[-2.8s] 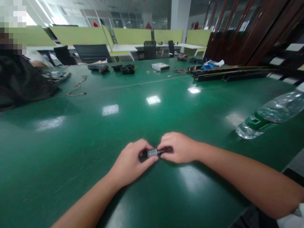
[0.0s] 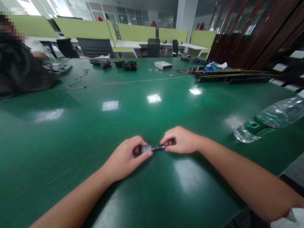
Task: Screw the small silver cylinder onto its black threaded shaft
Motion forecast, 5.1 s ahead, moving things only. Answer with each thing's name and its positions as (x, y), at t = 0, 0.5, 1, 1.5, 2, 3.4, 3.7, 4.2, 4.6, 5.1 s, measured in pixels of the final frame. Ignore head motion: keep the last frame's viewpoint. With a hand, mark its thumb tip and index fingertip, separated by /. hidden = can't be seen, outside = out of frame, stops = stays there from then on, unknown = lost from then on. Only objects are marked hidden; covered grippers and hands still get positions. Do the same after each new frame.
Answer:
right hand: (166, 151)/(161, 148) (159, 153)/(157, 151) (158, 154)/(155, 150) (158, 153)/(156, 151) (160, 153)/(158, 151) (164, 152)/(163, 150) (169, 149)/(168, 147) (166, 150)/(165, 148) (161, 152)/(158, 148) (155, 155)/(155, 151)

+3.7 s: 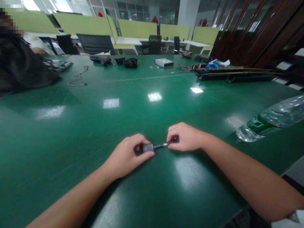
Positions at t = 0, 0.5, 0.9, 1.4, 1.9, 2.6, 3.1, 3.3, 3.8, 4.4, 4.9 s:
small black threaded sleeve: (173, 141) (171, 141) (167, 142) (163, 145) (163, 146) (165, 145) (166, 145) (167, 144) (175, 138) (173, 140) (167, 143)
right hand: (170, 147)/(169, 145) (167, 148)/(166, 146) (162, 150)/(159, 146) (156, 152)/(156, 149) (158, 151)/(155, 149) (160, 152)/(158, 149) (161, 151)/(160, 148) (162, 150)/(162, 148) (171, 144)/(171, 144) (170, 146)/(169, 145) (164, 150)/(159, 147)

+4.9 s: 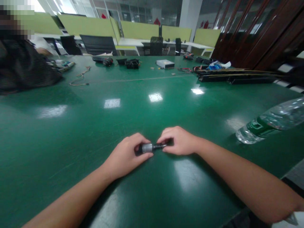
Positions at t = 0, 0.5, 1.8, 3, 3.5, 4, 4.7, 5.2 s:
small black threaded sleeve: (167, 143) (166, 143) (165, 144) (169, 142) (173, 138) (167, 142) (164, 145) (163, 146)
right hand: (163, 151)/(158, 148) (159, 149)/(160, 146) (160, 150)/(158, 149) (164, 148)/(164, 146) (171, 143)/(170, 143) (161, 148)/(162, 146) (158, 150)/(156, 149) (158, 152)/(155, 149)

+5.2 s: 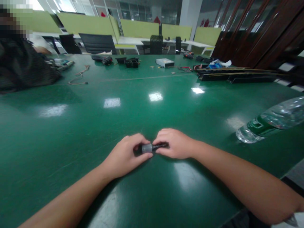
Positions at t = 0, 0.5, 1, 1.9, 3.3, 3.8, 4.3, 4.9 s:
small black threaded sleeve: (162, 145) (163, 145) (164, 144) (172, 138) (162, 145) (164, 144) (165, 144) (171, 141)
right hand: (157, 151)/(154, 148) (158, 150)/(156, 149) (159, 150)/(158, 148) (170, 145)/(169, 143) (157, 151)/(153, 149) (159, 150)/(156, 148) (161, 150)/(159, 149) (168, 147)/(164, 146)

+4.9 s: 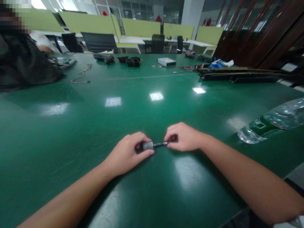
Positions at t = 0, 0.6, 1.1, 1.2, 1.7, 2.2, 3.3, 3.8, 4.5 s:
small black threaded sleeve: (172, 140) (174, 138) (166, 142) (166, 142) (163, 143) (164, 143) (167, 142) (171, 140) (174, 137)
right hand: (169, 146)/(166, 145) (171, 144)/(167, 143) (162, 148)/(157, 145) (161, 148)/(157, 146) (158, 148)/(156, 146) (159, 148)/(156, 147) (164, 148)/(162, 147) (167, 147)/(165, 146) (172, 143)/(169, 142)

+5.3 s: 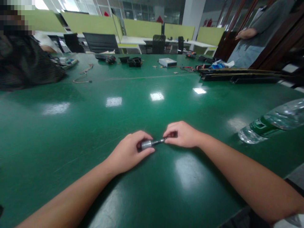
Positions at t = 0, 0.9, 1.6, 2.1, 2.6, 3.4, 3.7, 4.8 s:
small black threaded sleeve: (171, 136) (164, 141) (164, 143) (166, 143) (168, 142) (176, 136) (175, 139) (164, 141)
right hand: (166, 143)/(163, 140) (159, 146)/(156, 144) (159, 147)/(157, 146) (162, 148)/(160, 147) (164, 147)/(163, 146) (174, 142)/(171, 142) (172, 145)/(169, 144) (159, 149)/(155, 142)

